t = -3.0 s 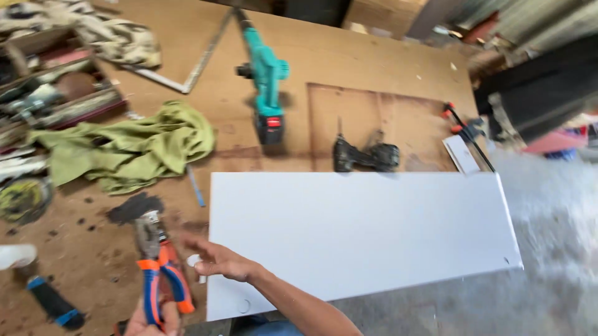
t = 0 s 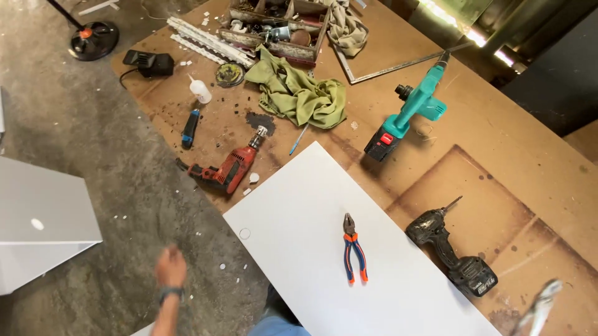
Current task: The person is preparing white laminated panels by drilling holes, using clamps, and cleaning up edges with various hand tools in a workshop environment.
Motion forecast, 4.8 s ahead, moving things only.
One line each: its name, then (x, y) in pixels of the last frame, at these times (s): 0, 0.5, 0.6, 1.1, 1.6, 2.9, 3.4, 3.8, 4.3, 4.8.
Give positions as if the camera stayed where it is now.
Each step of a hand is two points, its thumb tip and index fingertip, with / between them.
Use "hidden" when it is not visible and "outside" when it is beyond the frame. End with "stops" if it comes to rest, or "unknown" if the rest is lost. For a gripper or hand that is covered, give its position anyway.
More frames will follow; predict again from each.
blue and black utility knife: (191, 127) (269, 233) (289, 259) outside outside outside outside outside outside outside

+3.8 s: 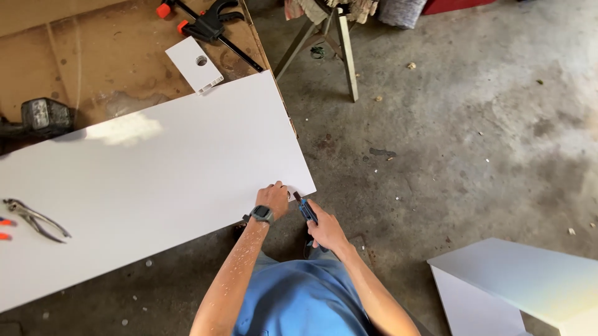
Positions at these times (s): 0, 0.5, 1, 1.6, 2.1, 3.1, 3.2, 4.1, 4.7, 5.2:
blue and black utility knife: (306, 209) (302, 195) (297, 182) (295, 160) (295, 160) (301, 157) (303, 157) (297, 152) (244, 192) (15, 291)
small white cut-out disc: (282, 196) (282, 196) (279, 193) (275, 189) hidden hidden hidden hidden outside outside
left hand: (284, 200)/(282, 198) (278, 191)/(233, 186) (273, 192)/(274, 185) (271, 190)/(272, 188) (275, 194)/(275, 195) (283, 186)/(282, 186) (283, 186)/(282, 186) (246, 231)/(243, 227) outside outside
right hand: (310, 222)/(309, 199) (295, 208)/(290, 181) (312, 184)/(293, 178) (291, 179)/(305, 162) (291, 181)/(306, 162) (293, 180)/(309, 159) (294, 181)/(310, 161) (290, 174)/(305, 155) (238, 190)/(244, 193) outside/(0, 299)

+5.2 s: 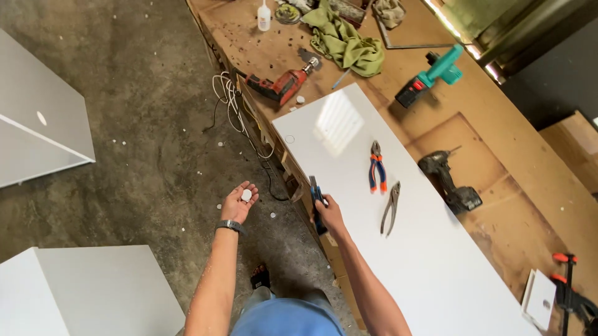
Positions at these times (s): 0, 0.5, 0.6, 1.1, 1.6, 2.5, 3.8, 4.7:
steel slip-joint pliers: (391, 206) (391, 206) (391, 206) (391, 206) (391, 206) (391, 206) (391, 206) (368, 204)
blue and black utility knife: (318, 203) (279, 111) (275, 105) (269, 95) (279, 96) (299, 95) (317, 87) (282, 79)
small white cut-out disc: (290, 139) (290, 139) (290, 139) (280, 148) (281, 154) hidden hidden hidden
left hand: (239, 187)/(247, 183) (267, 144)/(265, 127) (274, 146)/(274, 130) (277, 148)/(281, 133) (278, 150)/(280, 141) (276, 143)/(280, 145) (276, 137)/(267, 131) (274, 141)/(270, 144)
right hand: (317, 202)/(316, 199) (293, 145)/(294, 143) (290, 143)/(292, 143) (287, 157)/(291, 150) (298, 158)/(295, 149) (306, 151)/(306, 149) (318, 149)/(324, 152) (360, 204)/(362, 207)

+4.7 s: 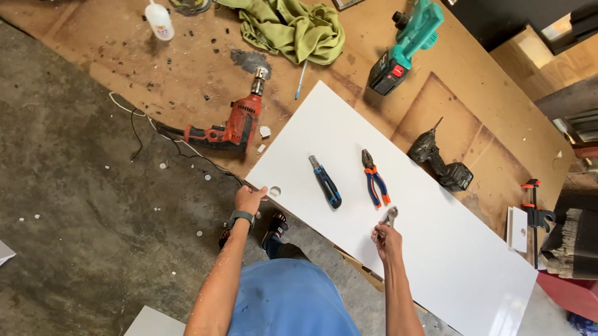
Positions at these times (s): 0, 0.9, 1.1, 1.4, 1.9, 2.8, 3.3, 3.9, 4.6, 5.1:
steel slip-joint pliers: (388, 224) (289, 189) (288, 189) (291, 188) (291, 191) (277, 187) (283, 190) (277, 190) (273, 192) (277, 188)
right hand: (379, 224)/(378, 223) (307, 194)/(312, 199) (310, 198)/(313, 200) (313, 195)/(318, 199) (314, 197)/(317, 201) (289, 184)/(300, 186) (303, 194)/(308, 195) (297, 200)/(300, 199) (292, 200)/(297, 192) (288, 198)/(291, 191)

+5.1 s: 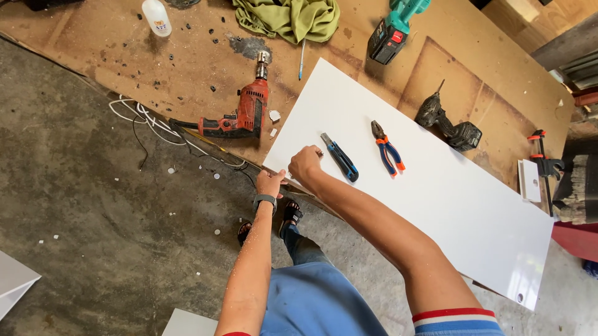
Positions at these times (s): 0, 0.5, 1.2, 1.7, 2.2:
steel slip-joint pliers: (297, 168) (302, 173) (300, 207) (305, 171) (299, 167)
left hand: (284, 169)/(277, 175) (284, 170)/(279, 174) (281, 186)/(290, 197) (281, 167)/(281, 180) (282, 167)/(281, 180)
right hand: (310, 176)/(311, 168) (313, 176)/(315, 177) (325, 223)/(313, 216) (320, 182)/(327, 182) (306, 171)/(313, 171)

